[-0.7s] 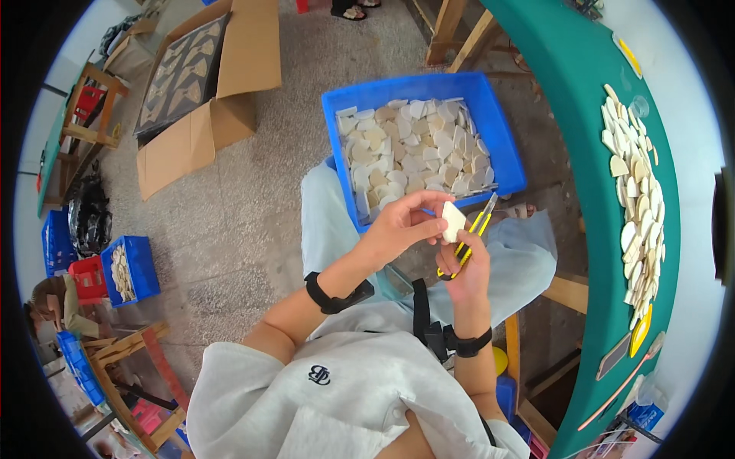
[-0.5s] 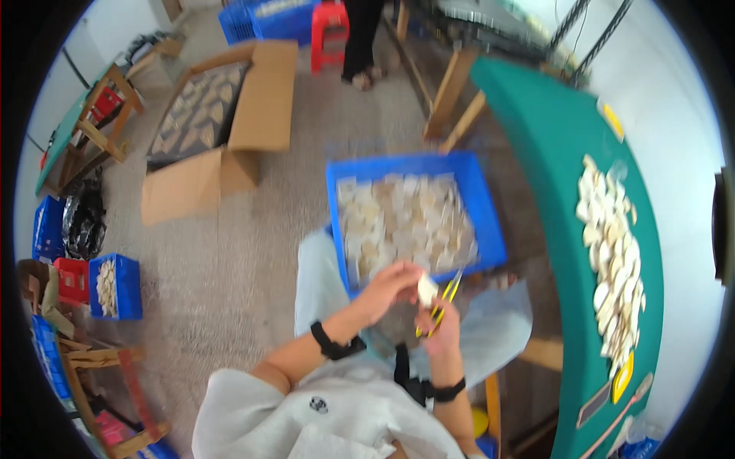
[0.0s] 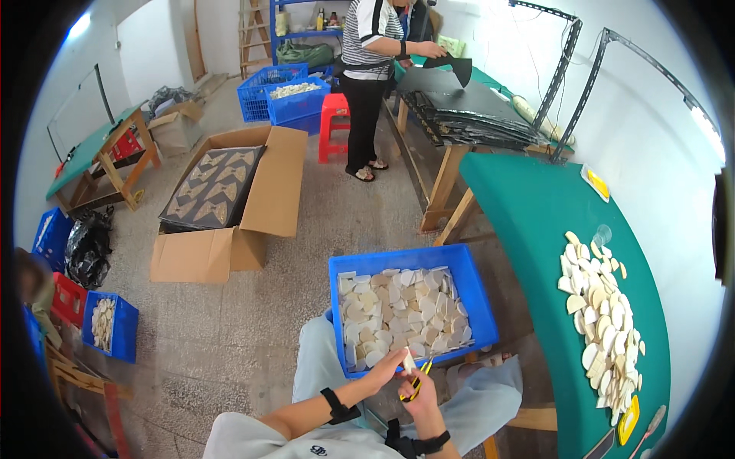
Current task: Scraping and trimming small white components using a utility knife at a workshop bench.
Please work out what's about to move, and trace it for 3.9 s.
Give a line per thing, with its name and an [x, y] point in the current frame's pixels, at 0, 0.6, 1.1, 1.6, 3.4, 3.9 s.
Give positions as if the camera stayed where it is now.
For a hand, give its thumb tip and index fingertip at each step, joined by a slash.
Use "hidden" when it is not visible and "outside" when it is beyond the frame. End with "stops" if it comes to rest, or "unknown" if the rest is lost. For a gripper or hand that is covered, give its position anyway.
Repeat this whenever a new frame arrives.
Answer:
small white half-round piece: [409, 361] [387, 365] [383, 367] [390, 378] [378, 382] [382, 376]
yellow utility knife: [418, 380] [431, 383] [442, 377] [421, 395] [445, 388] [418, 396]
left hand: [404, 350]/[413, 354] [395, 346]/[396, 356] [391, 344]/[390, 367] [412, 386]/[400, 376] [382, 361]/[382, 384] [389, 384]/[389, 382]
right hand: [415, 370]/[409, 370] [422, 380]/[418, 376] [435, 386]/[441, 372] [412, 401]/[421, 379] [438, 393]/[443, 380] [411, 402]/[418, 384]

